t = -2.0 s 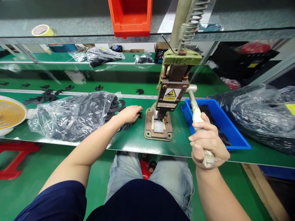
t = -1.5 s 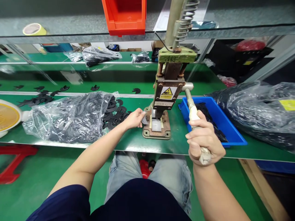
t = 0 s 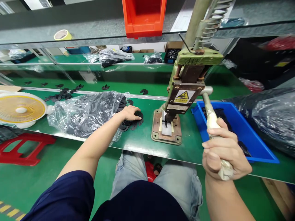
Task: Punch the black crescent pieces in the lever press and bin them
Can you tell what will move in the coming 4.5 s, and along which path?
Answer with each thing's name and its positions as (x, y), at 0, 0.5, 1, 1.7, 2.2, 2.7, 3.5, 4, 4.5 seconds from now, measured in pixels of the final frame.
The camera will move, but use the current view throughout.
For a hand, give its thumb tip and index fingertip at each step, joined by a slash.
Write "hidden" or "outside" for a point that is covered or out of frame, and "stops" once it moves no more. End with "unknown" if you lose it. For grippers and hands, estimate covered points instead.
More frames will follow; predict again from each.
tape-wrapped press lever: (212, 121) (213, 121) (213, 121) (213, 121) (212, 120) (261, 106) outside stops
black crescent piece: (166, 122) (166, 122) (166, 122) (166, 122) (166, 122) (166, 122) (168, 141) (168, 136) (172, 143)
black crescent piece: hidden (141, 113) (155, 121) (161, 118) (161, 119) (161, 122) (162, 138) (165, 139) (168, 146)
left hand: (140, 118)/(140, 111) (142, 113)/(143, 113) (159, 116)/(153, 116) (163, 119)/(159, 119) (165, 120)/(157, 120) (165, 119)/(157, 121) (169, 139)/(158, 138) (166, 140)/(160, 143) (173, 142)/(164, 141)
right hand: (208, 150)/(207, 154) (207, 149)/(208, 154) (208, 150)/(206, 154) (208, 150)/(206, 153) (211, 151)/(206, 154) (256, 128)/outside (165, 142)/(165, 141) (169, 145)/(167, 140) (175, 151)/(173, 146)

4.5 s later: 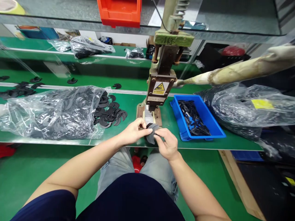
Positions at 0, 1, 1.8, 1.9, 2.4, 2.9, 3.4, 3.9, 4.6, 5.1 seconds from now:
black crescent piece: (153, 131) (197, 77) (188, 86) (187, 87) (181, 91) stops
black crescent piece: (151, 134) (197, 77) (188, 86) (186, 87) (181, 91) stops
small black plastic clip: hidden hidden hidden hidden (191, 121) (198, 122) (196, 119) (192, 133) (165, 155) (163, 155)
left hand: (153, 130)/(146, 130) (142, 133)/(141, 135) (142, 132)/(140, 134) (142, 132)/(139, 135) (141, 132)/(138, 134) (139, 129)/(137, 132) (151, 131)/(148, 134) (140, 139)/(140, 135) (99, 154)/(97, 151) unknown
right hand: (156, 137)/(154, 133) (193, 77)/(198, 75) (184, 124)/(187, 122) (185, 124)/(187, 123) (188, 122)/(192, 122) (198, 123)/(198, 122) (199, 120)/(195, 118) (193, 136)/(195, 131) (168, 158)/(168, 153) (166, 160)/(166, 153)

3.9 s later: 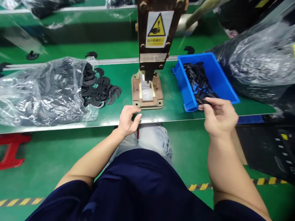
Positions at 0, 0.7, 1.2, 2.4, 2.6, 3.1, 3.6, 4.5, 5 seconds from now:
tape-wrapped press lever: (205, 7) (205, 7) (205, 7) (205, 7) (204, 23) (203, 57) (197, 62) stops
small black plastic clip: (203, 102) (169, 130) (167, 129) (134, 101) (144, 87) (147, 85) hidden hidden hidden
black crescent piece: hidden hidden hidden hidden hidden hidden hidden (89, 88) (101, 79)
left hand: (140, 115)/(140, 112) (96, 135)/(94, 133) unknown
right hand: (205, 105)/(208, 99) (173, 132)/(172, 127) (170, 133)/(170, 127) (239, 74)/(241, 58) unknown

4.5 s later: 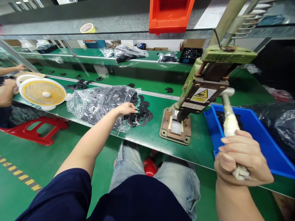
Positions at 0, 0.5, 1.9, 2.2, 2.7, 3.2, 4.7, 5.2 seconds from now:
black crescent piece: (137, 112) (155, 114) (177, 121) stops
black crescent piece: hidden hidden hidden hidden hidden (148, 101) (172, 117) (171, 117)
left hand: (139, 113)/(134, 111) (154, 109)/(152, 113) (177, 121)/(177, 120) (148, 104)/(148, 102) (144, 109)/(147, 103) (147, 103)/(147, 102) (175, 118)/(169, 118) (175, 120)/(168, 119)
right hand: (223, 153)/(224, 158) (224, 154)/(223, 158) (225, 153)/(225, 158) (226, 152)/(225, 158) (223, 152)/(224, 158) (223, 152)/(225, 158) (226, 155)/(224, 160) (228, 157)/(225, 161)

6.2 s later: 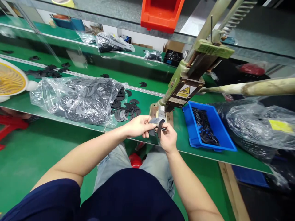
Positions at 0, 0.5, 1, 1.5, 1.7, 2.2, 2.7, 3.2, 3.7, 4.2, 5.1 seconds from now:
small black plastic clip: (164, 129) (163, 132) (163, 133) (163, 132) (163, 133) (161, 133) (171, 134) hidden hidden hidden hidden
black crescent piece: (160, 128) (161, 130) (162, 128) (164, 129) (163, 132) (162, 132) (174, 133) hidden hidden hidden hidden
black crescent piece: (153, 125) (152, 128) (155, 128) (157, 129) (156, 132) (156, 134) (163, 134) hidden hidden hidden hidden
left hand: (160, 125)/(151, 126) (159, 125)/(151, 127) (159, 129)/(156, 121) (156, 131)/(156, 124) (152, 127)/(155, 121) (160, 129)/(153, 133) (160, 131)/(155, 133) (147, 130)/(145, 132) (147, 127)/(144, 130) (76, 157)/(82, 160) (84, 160)/(88, 165)
right hand: (157, 128)/(157, 127) (160, 134)/(159, 131) (161, 136)/(158, 132) (161, 136)/(160, 133) (162, 136)/(160, 133) (160, 136)/(159, 134) (174, 136)/(172, 132) unknown

